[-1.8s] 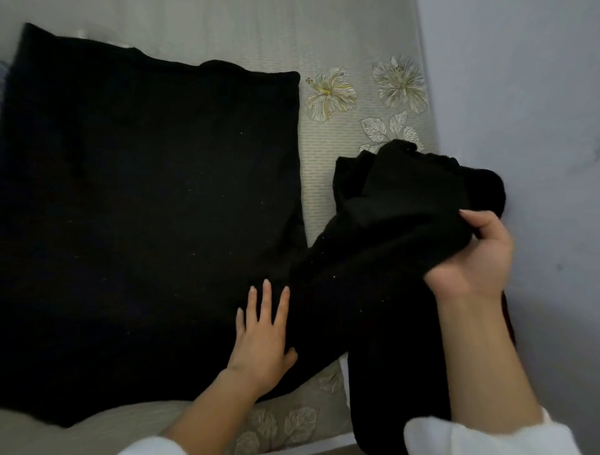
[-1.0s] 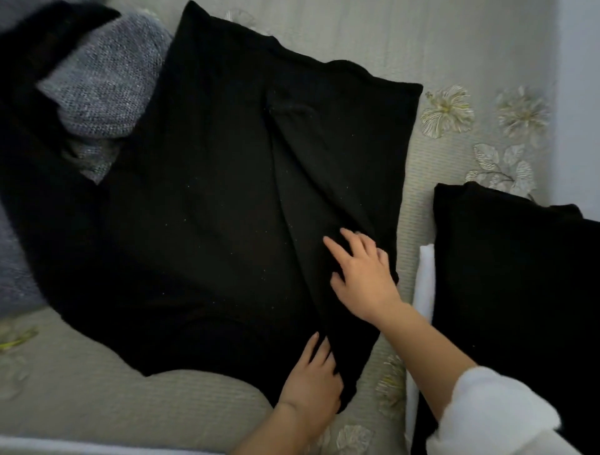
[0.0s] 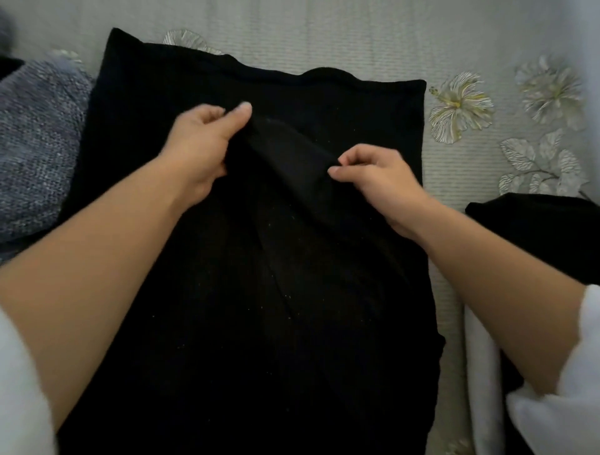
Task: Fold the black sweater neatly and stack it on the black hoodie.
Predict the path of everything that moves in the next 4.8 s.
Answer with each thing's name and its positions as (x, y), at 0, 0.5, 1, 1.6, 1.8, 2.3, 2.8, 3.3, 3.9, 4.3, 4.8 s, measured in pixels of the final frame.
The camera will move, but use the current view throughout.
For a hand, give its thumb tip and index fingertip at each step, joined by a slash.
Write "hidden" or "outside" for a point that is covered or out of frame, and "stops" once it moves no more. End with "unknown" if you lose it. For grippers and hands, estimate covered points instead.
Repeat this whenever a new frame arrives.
black sweater: (253, 272) (243, 262) (236, 281) (243, 285) (245, 307) (212, 311) (154, 325) (117, 342) (117, 364) (208, 336) (243, 303)
left hand: (254, 106)/(247, 113) (275, 217)/(270, 174) (338, 410)/(316, 353) outside/(375, 449) (239, 453)/(252, 419) outside outside outside outside (126, 314)/(121, 209) (121, 394)/(160, 337)
right hand: (325, 168)/(334, 172) (316, 273)/(320, 230) (408, 325)/(415, 294) (405, 382)/(408, 337) (318, 402)/(318, 351) (81, 394)/(90, 313) (25, 378)/(62, 314) (38, 379)/(60, 316) (63, 415)/(70, 324) (177, 366)/(171, 338) (224, 245)/(239, 254)

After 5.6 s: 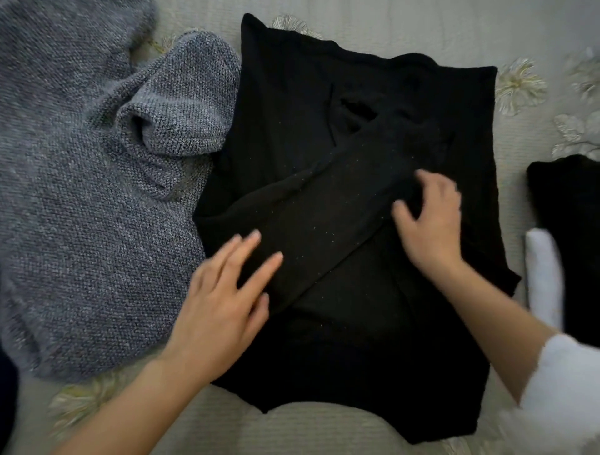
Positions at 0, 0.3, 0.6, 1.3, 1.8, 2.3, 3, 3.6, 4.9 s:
black sweater: (356, 220) (358, 228) (353, 230) (385, 369) (383, 404) (364, 295) (352, 290) (353, 295) (283, 296)
left hand: (269, 295)/(274, 253) (279, 335)/(276, 277) (231, 430)/(277, 354) outside outside/(252, 437) (263, 186)/(265, 163) (315, 317)/(296, 276) (396, 335)/(377, 291) (215, 343)/(192, 310)
right hand: (397, 202)/(418, 172) (381, 339)/(385, 292) (471, 451)/(446, 368) outside (535, 408)/(532, 420) (491, 210)/(497, 198) (453, 321)/(463, 286) (509, 322)/(485, 311) (335, 324)/(337, 309)

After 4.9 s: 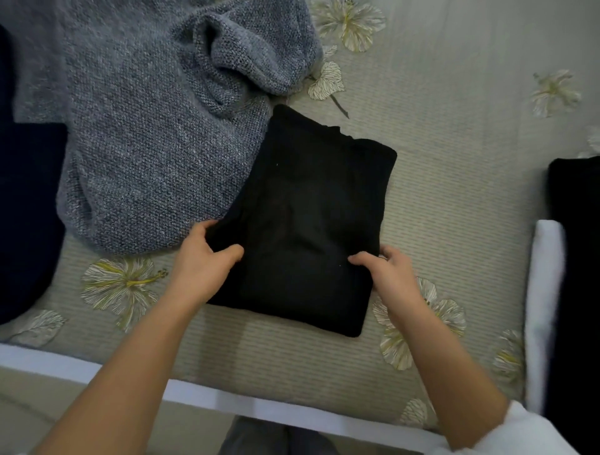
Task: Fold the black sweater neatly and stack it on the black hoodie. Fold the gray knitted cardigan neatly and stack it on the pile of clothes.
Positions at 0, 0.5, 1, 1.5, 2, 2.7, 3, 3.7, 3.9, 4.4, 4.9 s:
black sweater: (305, 225) (365, 282) (349, 277) (343, 277) (413, 307) outside outside outside stops
gray knitted cardigan: (159, 108) (159, 108) (159, 108) (159, 108) (159, 108) (159, 108) (159, 108) (159, 108) (159, 108) (159, 108) (161, 95)
left hand: (238, 249)/(221, 220) (303, 230)/(304, 185) (325, 296)/(303, 256) (275, 300)/(245, 283) (320, 279)/(325, 267) outside outside outside (491, 289)/(473, 261) (158, 180)/(155, 157) (108, 185)/(93, 196)
right hand: (347, 257)/(351, 247) (361, 349)/(357, 365) (387, 260)/(390, 225) (411, 254)/(430, 246) (519, 331)/(512, 315) outside outside outside (573, 341)/(595, 318) (241, 220)/(271, 201) (209, 170)/(246, 158)

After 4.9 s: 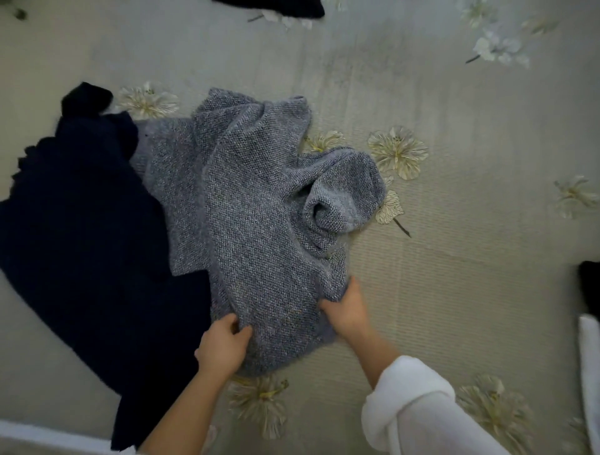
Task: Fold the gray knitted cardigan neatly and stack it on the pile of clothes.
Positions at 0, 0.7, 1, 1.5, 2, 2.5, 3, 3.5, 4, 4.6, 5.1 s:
gray knitted cardigan: (258, 225) (378, 293) (375, 335) (459, 326) (381, 304) (373, 309) (393, 305) (474, 306) (473, 265) hidden (412, 260)
left hand: (248, 323)/(243, 336) (506, 449)/outside (442, 355)/(400, 353) outside (345, 425)/(348, 435) (361, 362)/(348, 362) (370, 379)/(347, 358) unknown
right hand: (317, 302)/(337, 282) outside outside outside outside/(586, 451) (529, 452)/(553, 435) outside unknown

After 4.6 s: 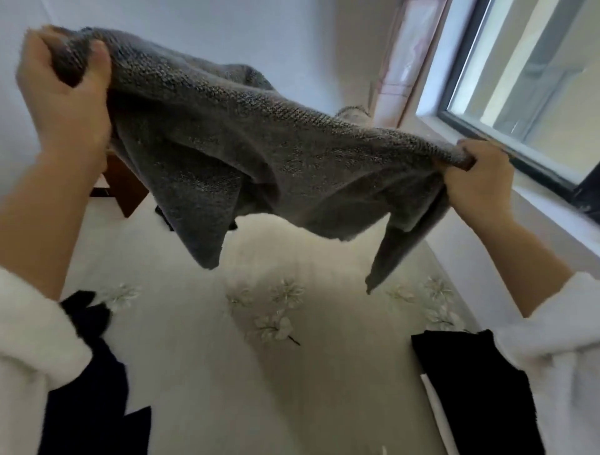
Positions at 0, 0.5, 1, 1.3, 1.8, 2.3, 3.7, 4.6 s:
gray knitted cardigan: (277, 155) (288, 356) (290, 376) (288, 377) (289, 396) (288, 395) (298, 337) (292, 342)
left hand: (87, 41)/(92, 58) outside (243, 438)/(217, 411) (270, 448)/(273, 451) outside/(223, 449) outside (273, 275)/(269, 258) (247, 271)/(235, 269)
right hand: (447, 167)/(451, 175) (398, 422)/(393, 413) (331, 420)/(332, 391) (326, 439)/(321, 404) (350, 439)/(365, 421) (348, 434)/(365, 422) (318, 292)/(318, 289) (341, 280)/(351, 279)

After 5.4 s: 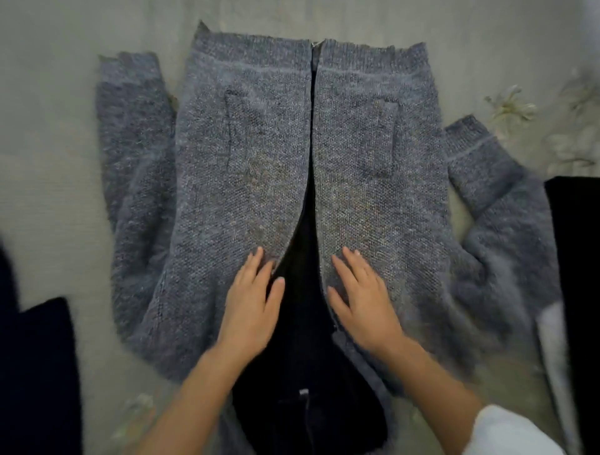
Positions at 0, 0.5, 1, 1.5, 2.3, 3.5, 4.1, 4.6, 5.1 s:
gray knitted cardigan: (314, 216) (313, 255) (313, 251) (314, 283) (316, 226) (332, 282) (368, 303) (374, 342) (301, 303)
left hand: (282, 277)/(274, 255) (304, 393)/(313, 346) outside outside (246, 352)/(284, 310) (378, 298)/(354, 266) (483, 364)/(463, 318) (489, 407)/(476, 362) (373, 387)/(403, 372)
right hand: (327, 284)/(332, 251) (334, 412)/(308, 380) outside outside (363, 354)/(344, 311) (483, 261)/(468, 253) outside/(594, 216) (534, 199)/(595, 96) (394, 336)/(395, 286)

